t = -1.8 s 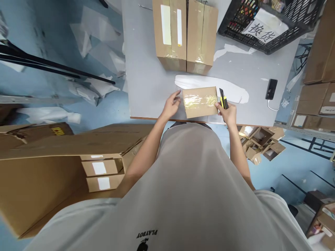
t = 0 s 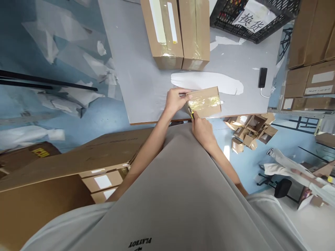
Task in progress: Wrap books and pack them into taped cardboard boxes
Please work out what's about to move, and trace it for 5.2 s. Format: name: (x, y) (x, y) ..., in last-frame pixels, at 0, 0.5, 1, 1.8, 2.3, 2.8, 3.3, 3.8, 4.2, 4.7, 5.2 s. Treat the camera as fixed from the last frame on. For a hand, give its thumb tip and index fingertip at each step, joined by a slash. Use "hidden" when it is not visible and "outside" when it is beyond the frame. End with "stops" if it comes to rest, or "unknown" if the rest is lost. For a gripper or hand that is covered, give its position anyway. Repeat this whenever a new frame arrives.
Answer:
small taped cardboard box: (205, 102) (204, 100) (207, 98) (207, 99) (211, 99) (201, 101) (213, 94) (196, 94) (197, 96) (196, 91) (197, 100)
yellow and black utility knife: (192, 114) (209, 111) (221, 103) (221, 108) (228, 97) (229, 94) (229, 102) stops
left hand: (193, 95)/(192, 92) (192, 92)/(188, 86) (220, 101)/(217, 97) (216, 102)/(215, 99) (204, 99)/(194, 88) (165, 102)/(169, 103) (188, 89)/(192, 96) (175, 95)/(173, 99) (177, 109)/(174, 103) (191, 107)/(190, 98) (183, 111)/(171, 103)
right hand: (195, 120)/(195, 112) (210, 115)/(209, 105) (221, 105)/(217, 97) (226, 114)/(222, 107) (227, 102)/(229, 95) (213, 96)/(217, 87) (232, 89)/(231, 87) (210, 94)/(208, 96) (214, 90)/(210, 85) (199, 89)/(202, 74) (222, 98)/(220, 94)

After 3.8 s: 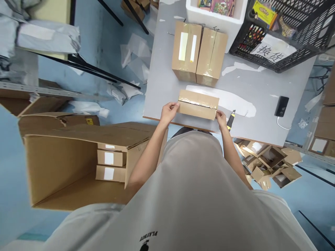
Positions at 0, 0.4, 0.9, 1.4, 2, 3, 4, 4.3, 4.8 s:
white wrapping sheet: hidden (194, 107) (194, 107) (194, 107) (191, 106) (195, 108) (202, 109) (214, 105) (240, 88)
left hand: (179, 102)/(178, 105) (179, 115)/(178, 109) (192, 116)/(193, 108) (182, 118)/(174, 108) (188, 115)/(191, 114) (190, 106)/(194, 102) (196, 108)/(196, 110) (210, 111)/(213, 100) (216, 107)/(214, 105)
right hand: (215, 110)/(214, 111) (217, 105)/(216, 101) (205, 102)/(211, 91) (225, 115)/(224, 112) (198, 114)/(195, 113) (201, 109)/(200, 108) (200, 118)/(205, 103) (215, 110)/(213, 103) (258, 97)/(256, 95)

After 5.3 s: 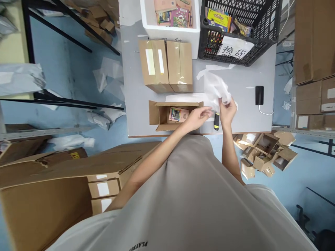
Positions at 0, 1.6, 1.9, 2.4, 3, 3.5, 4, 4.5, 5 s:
white wrapping sheet: (216, 89) (221, 99) stops
small pink book: (178, 115) (178, 116) (170, 116) (169, 109) (169, 112) (150, 108) (157, 119) (152, 112) (164, 121)
left hand: (211, 115)/(213, 110) (175, 119)/(173, 116) (169, 117)/(168, 109) (166, 111)/(171, 109) (165, 113)/(170, 110) (165, 120)/(169, 114) (152, 119)/(160, 114) (167, 126)/(172, 120) (158, 119)/(164, 115)
right hand: (221, 97)/(219, 95) (186, 116)/(186, 115) (183, 116)/(185, 114) (197, 104)/(196, 104) (188, 109)/(191, 101) (163, 120)/(168, 106) (174, 115)/(175, 108) (165, 121)/(167, 111) (179, 119)/(177, 111)

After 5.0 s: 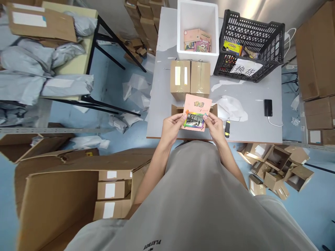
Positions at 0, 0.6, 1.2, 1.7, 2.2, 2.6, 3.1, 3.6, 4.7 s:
small pink book: (196, 113) (209, 120) (219, 115) (212, 120) (212, 111) (216, 112) (211, 106) (210, 107) (205, 110)
left hand: (187, 115)/(188, 114) (207, 127)/(203, 118) (216, 128)/(215, 124) (204, 123)/(202, 120) (212, 120)/(210, 117) (210, 115)/(207, 110) (209, 112)/(207, 111) (200, 112)/(198, 110) (197, 112)/(196, 106)
right hand: (203, 115)/(199, 111) (214, 123)/(209, 119) (217, 129)/(216, 119) (219, 123)/(212, 120) (215, 120)/(212, 113) (220, 112)/(216, 113) (216, 112)/(215, 106) (217, 109)/(214, 107) (215, 109)/(210, 107)

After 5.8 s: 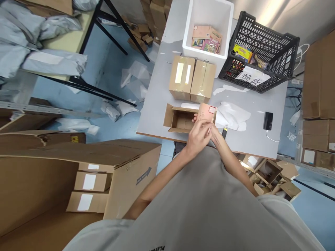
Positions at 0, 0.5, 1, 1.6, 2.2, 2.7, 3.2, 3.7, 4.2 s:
small pink book: (206, 115) (201, 113) (194, 116) (199, 122) (201, 121) (202, 116) (208, 117) (206, 106) (200, 36)
left hand: (209, 129)/(214, 126) (194, 117)/(190, 112) (205, 127)/(205, 124) (195, 124)/(191, 126) (195, 130)/(196, 125) (193, 120)/(194, 118) (217, 134)/(222, 126) (202, 105)/(202, 98) (193, 78)/(191, 76)
right hand: (198, 116)/(193, 119) (208, 117)/(206, 116) (191, 133)/(186, 131) (214, 124)/(209, 123) (219, 131)/(212, 128) (221, 121)/(211, 127) (209, 127)/(208, 124) (219, 109)/(218, 103) (224, 87)/(224, 86)

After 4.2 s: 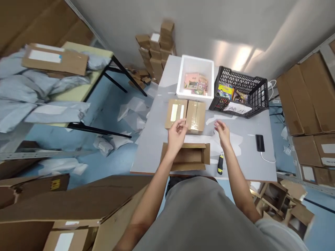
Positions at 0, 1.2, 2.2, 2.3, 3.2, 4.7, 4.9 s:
small taped cardboard box: (187, 156) (187, 156) (187, 156) (187, 156) (187, 156) hidden (334, 219)
white wrapping sheet: (230, 144) (204, 150) (188, 158) (189, 159) (187, 155) hidden hidden
left hand: (187, 123)/(185, 120) (210, 164)/(206, 147) (178, 161)/(183, 154) (177, 159)/(182, 155) (157, 156)/(158, 151) (312, 212)/(305, 202) (310, 202)/(306, 198)
right hand: (215, 122)/(215, 120) (205, 163)/(203, 152) (199, 158)/(191, 158) (200, 156)/(192, 156) (219, 150)/(218, 151) unknown

